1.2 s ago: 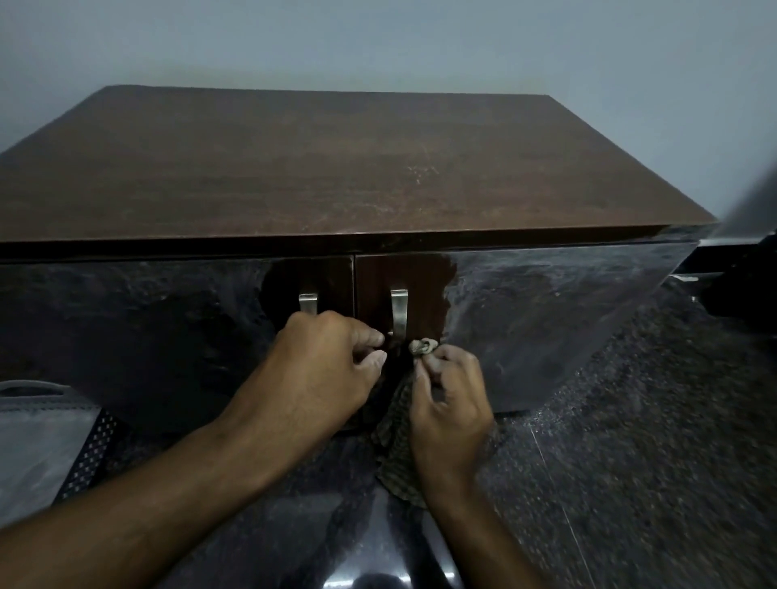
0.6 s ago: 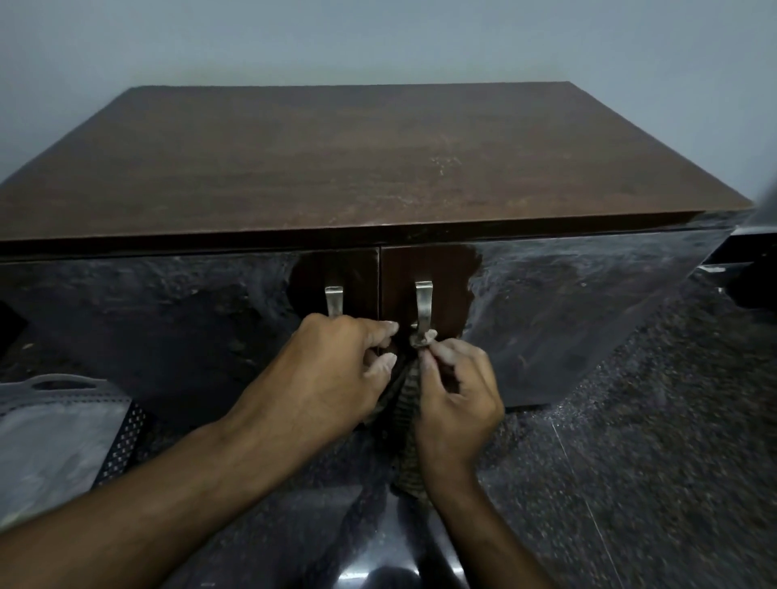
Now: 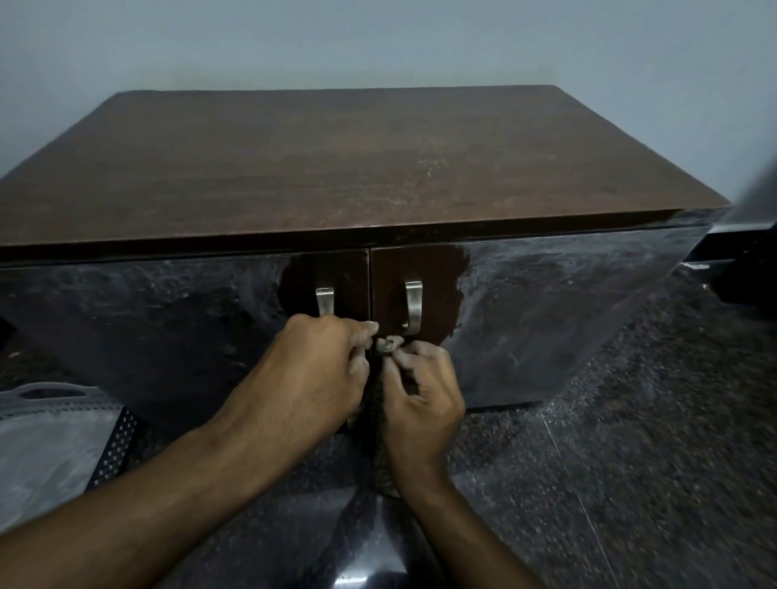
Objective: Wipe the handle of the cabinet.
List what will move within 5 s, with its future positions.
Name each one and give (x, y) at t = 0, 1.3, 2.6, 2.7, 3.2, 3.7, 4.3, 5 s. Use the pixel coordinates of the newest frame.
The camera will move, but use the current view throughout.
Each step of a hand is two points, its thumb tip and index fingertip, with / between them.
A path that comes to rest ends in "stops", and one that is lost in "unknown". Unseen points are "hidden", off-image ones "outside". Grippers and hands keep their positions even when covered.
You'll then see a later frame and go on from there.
striped cloth: (384, 352) (398, 405) (400, 391) (403, 390) (400, 402) (421, 394) (403, 419) (393, 385)
left hand: (367, 341)/(383, 306) (391, 333)/(413, 300) (394, 322)/(400, 297) (392, 325)/(398, 297) (394, 328)/(406, 304) (410, 326)/(415, 296) (399, 327)/(413, 301) (368, 331)/(381, 298)
right hand: (396, 357)/(396, 357) (427, 340)/(432, 320) (432, 299)/(435, 290) (430, 298)/(434, 290) (429, 314)/(433, 308) (437, 319)/(417, 308) (424, 290)/(426, 280) (417, 282)/(416, 279)

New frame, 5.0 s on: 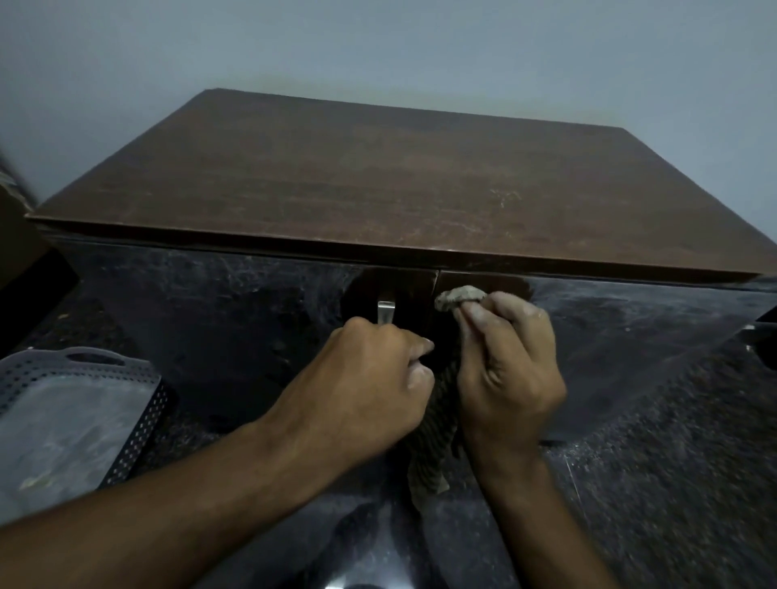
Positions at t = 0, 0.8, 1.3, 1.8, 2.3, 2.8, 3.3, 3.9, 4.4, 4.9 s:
striped cloth: (441, 407) (406, 436) (412, 445) (432, 435) (437, 435) (437, 428) (440, 418) (443, 401) (468, 436) (401, 458)
left hand: (426, 351)/(439, 319) (405, 359)/(415, 353) (414, 363)/(423, 360) (430, 368)/(453, 325) (442, 369)/(465, 325) (429, 365)/(446, 329) (435, 375)/(447, 360) (436, 412)/(431, 406) (447, 428)/(447, 427) (382, 450)/(359, 442)
right hand: (477, 309)/(476, 305) (432, 349)/(430, 335) (440, 356)/(443, 360) (474, 372)/(473, 370) (475, 370)/(474, 366) (477, 368)/(480, 366) (480, 347)/(480, 348) (504, 344)/(519, 340) (431, 457)/(413, 444) (437, 418)/(382, 422)

